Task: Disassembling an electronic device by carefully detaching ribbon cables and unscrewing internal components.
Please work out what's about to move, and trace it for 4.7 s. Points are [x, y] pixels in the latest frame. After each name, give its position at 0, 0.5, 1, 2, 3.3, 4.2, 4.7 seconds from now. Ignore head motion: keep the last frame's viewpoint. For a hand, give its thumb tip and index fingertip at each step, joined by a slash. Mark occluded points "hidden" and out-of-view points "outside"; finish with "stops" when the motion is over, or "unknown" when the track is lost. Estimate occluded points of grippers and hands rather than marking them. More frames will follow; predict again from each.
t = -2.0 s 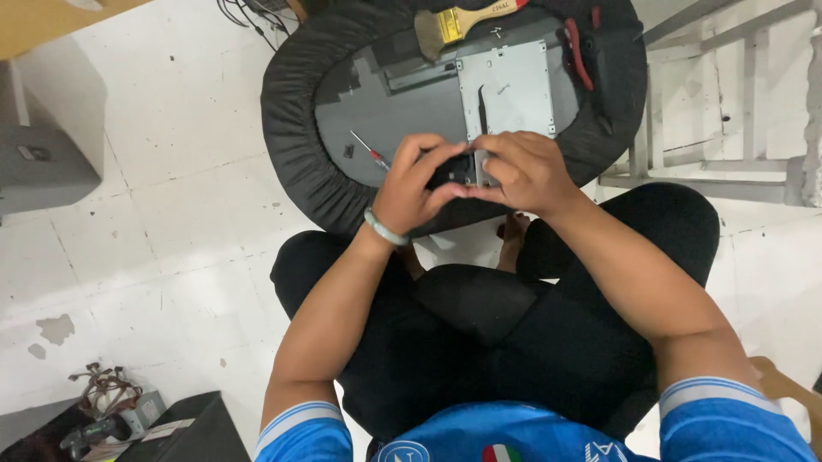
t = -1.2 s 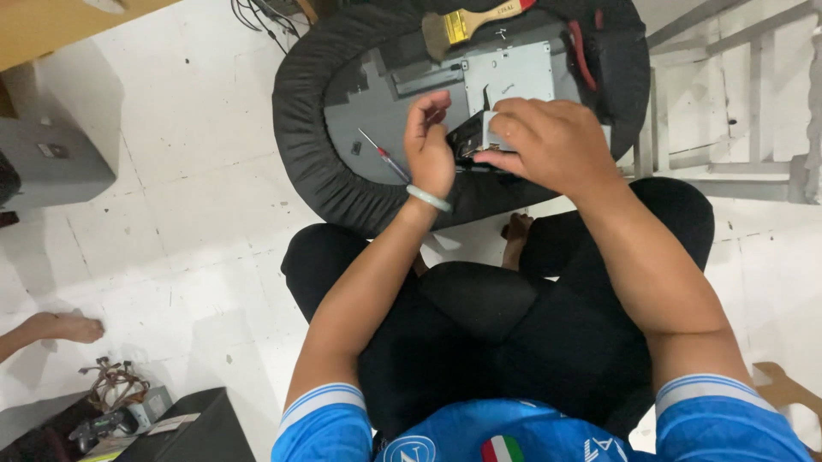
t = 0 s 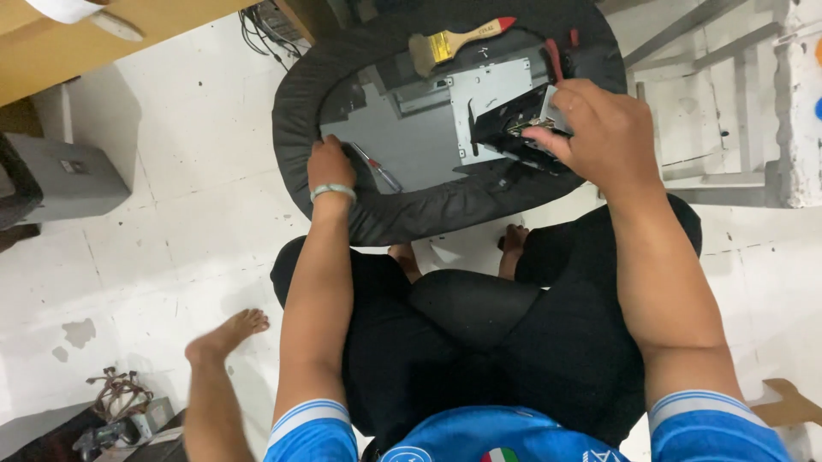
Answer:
opened optical disc drive: [527, 126] [540, 116] [535, 112] [525, 110] [528, 103] [504, 108] [458, 142]
large green circuit board: hidden hidden hidden hidden hidden [516, 156] [474, 188]
left hand: [337, 159]/[334, 148] [366, 133]/[362, 123] [461, 176]/[467, 155] [491, 189]/[489, 184] [500, 162]/[502, 157] [434, 158]/[398, 108] [438, 126]/[433, 112]
right hand: [521, 132]/[558, 105] [545, 116]/[584, 82] [536, 113]/[576, 81] [531, 115]/[573, 81] [539, 98]/[582, 68] [559, 55]/[571, 56] [502, 91]/[510, 94]

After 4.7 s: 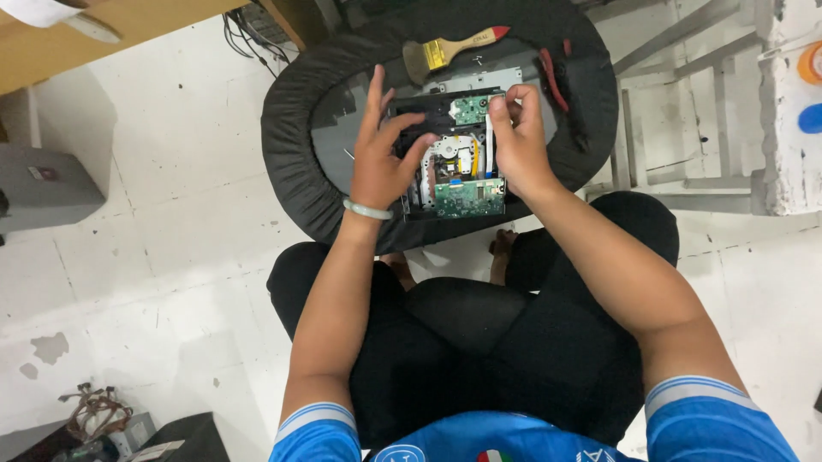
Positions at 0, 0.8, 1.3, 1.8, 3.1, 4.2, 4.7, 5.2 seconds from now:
left hand: [433, 136]/[427, 122] [439, 142]/[432, 142] [447, 147]/[440, 142] [418, 132]/[411, 134] [428, 152]/[414, 118] [413, 138]/[408, 117] [425, 142]/[417, 120] [410, 137]/[409, 124]
right hand: [497, 100]/[504, 103] [463, 134]/[495, 88] [471, 141]/[495, 99] [488, 122]/[485, 82] [449, 153]/[456, 138] [450, 150]/[451, 139] [450, 153]/[452, 146] [476, 131]/[478, 125]

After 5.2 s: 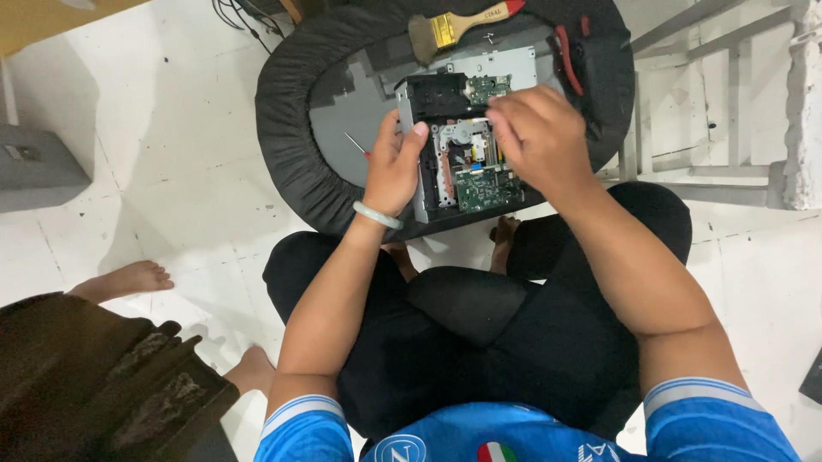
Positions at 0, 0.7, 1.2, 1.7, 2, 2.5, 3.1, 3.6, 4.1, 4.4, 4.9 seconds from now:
opened optical disc drive: [460, 144] [438, 117] [442, 119] [432, 123] [424, 115] [447, 89] [447, 91] [450, 93] [452, 96] [444, 94] [480, 125]
large green circuit board: [488, 190] [462, 171] [466, 171] [448, 181] [468, 169] [469, 152] [461, 154] [463, 155] [464, 160] [464, 153] [463, 188]
left hand: [417, 121]/[414, 107] [372, 120]/[367, 85] [397, 134]/[378, 87] [391, 173]/[365, 109] [358, 122]/[364, 88] [419, 158]/[377, 89] [427, 155]/[368, 83] [426, 155]/[370, 87] [429, 154]/[369, 77] [427, 153]/[368, 85] [451, 183]/[407, 107]
right hand: [489, 116]/[489, 110] [453, 196]/[458, 142] [466, 179]/[473, 141] [450, 182]/[461, 155] [516, 124]/[483, 103] [511, 135]/[504, 95] [503, 140]/[501, 100] [504, 135]/[502, 96] [508, 140]/[507, 100] [507, 126]/[549, 70] [466, 170]/[457, 165]

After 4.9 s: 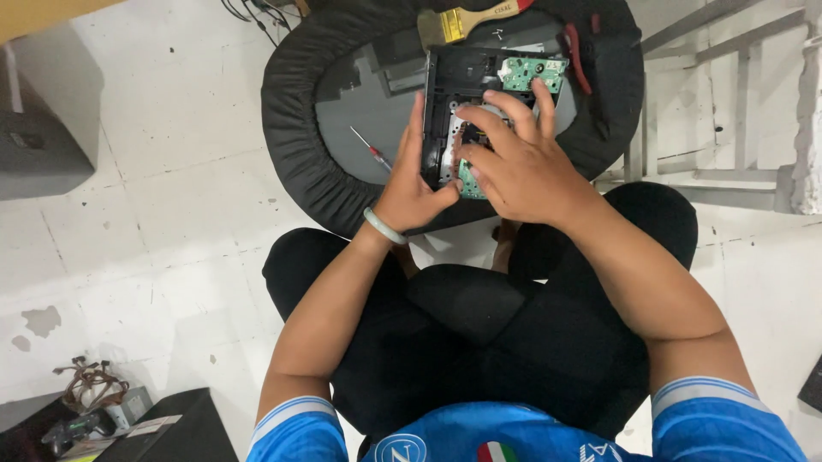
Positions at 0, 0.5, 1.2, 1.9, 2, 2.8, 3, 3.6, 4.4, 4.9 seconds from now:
opened optical disc drive: [491, 118] [500, 125] [472, 101] [450, 85] [452, 85] [459, 79] [460, 77] [469, 75] [470, 75] [466, 81]
large green circuit board: [471, 182] [485, 191] [492, 156] [472, 139] [473, 140] [476, 133] [478, 132] [480, 134] [479, 134] [473, 137]
left hand: [460, 176]/[418, 98] [476, 182]/[427, 107] [436, 140]/[401, 92] [408, 123]/[378, 77] [412, 123]/[376, 77] [437, 137]/[441, 138] stops
right hand: [475, 164]/[466, 158] [484, 160]/[493, 167] [601, 66]/[610, 15] [517, 89]/[491, 67] [518, 89]/[493, 68] [521, 85]/[501, 63] [524, 85]/[502, 65] [531, 89]/[516, 62] [532, 94]/[522, 65] [525, 101]/[520, 68]

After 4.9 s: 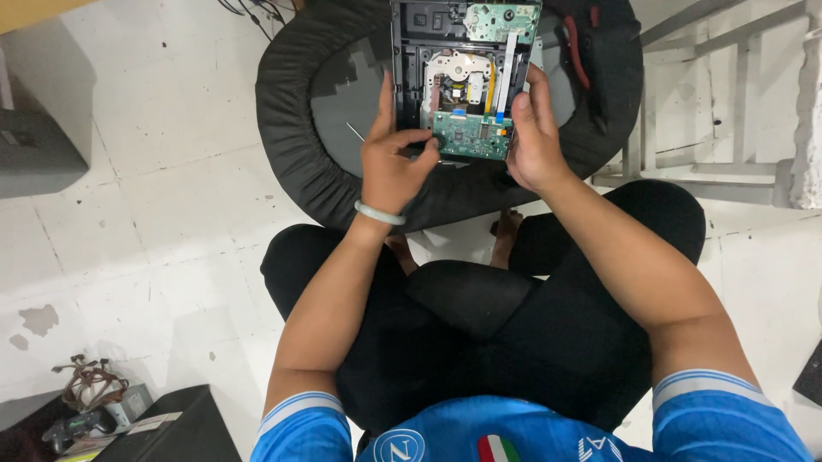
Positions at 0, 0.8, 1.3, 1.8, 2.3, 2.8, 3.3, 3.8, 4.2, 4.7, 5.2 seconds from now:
opened optical disc drive: [462, 80] [446, 86] [449, 85] [461, 73] [458, 81] [457, 80] [459, 80] [446, 88] [451, 101] [452, 107] [453, 94]
left hand: [432, 136]/[435, 133] [425, 134]/[428, 136] [424, 134]/[428, 138] [423, 134]/[428, 129] [434, 141]/[432, 128] [431, 142]/[428, 127] [431, 147]/[430, 125] [424, 139]/[435, 128] [429, 142]/[427, 123] [427, 138]/[428, 122] [436, 158]/[435, 144]
right hand: [523, 99]/[518, 66] [503, 113]/[503, 67] [502, 112]/[504, 67] [518, 93]/[513, 61] [517, 95]/[508, 67] [520, 95]/[508, 70] [520, 92]/[504, 69] [508, 96]/[494, 80] [505, 87]/[500, 102] [506, 86]/[502, 106] [517, 82]/[506, 94]

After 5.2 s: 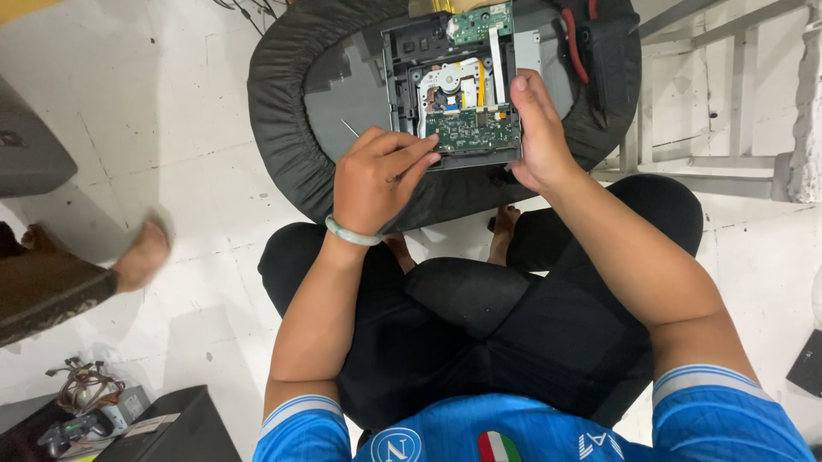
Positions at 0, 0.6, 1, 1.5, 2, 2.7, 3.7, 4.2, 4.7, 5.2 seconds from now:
opened optical disc drive: [452, 90] [448, 89] [444, 97] [430, 110] [430, 111] [427, 114] [436, 116] [425, 113] [428, 116] [455, 97]
large green circuit board: [473, 132] [467, 149] [471, 164] [465, 170] [466, 176] [464, 184] [466, 193] [457, 188] [459, 190] [478, 174]
left hand: [436, 155]/[435, 141] [451, 158]/[428, 119] [446, 169]/[436, 157] [423, 151]/[406, 144] [422, 162]/[426, 155] [434, 154]/[406, 156] [437, 157]/[421, 159] [431, 150]/[416, 155] [435, 158]/[422, 164] [448, 175]/[451, 163]
right hand: [519, 78]/[506, 90] [515, 111]/[508, 76] [515, 129]/[507, 78] [497, 142]/[487, 91] [499, 145]/[490, 90] [491, 147]/[481, 96] [505, 131]/[497, 96] [480, 132]/[481, 93] [486, 125]/[481, 93] [518, 100]/[508, 70]

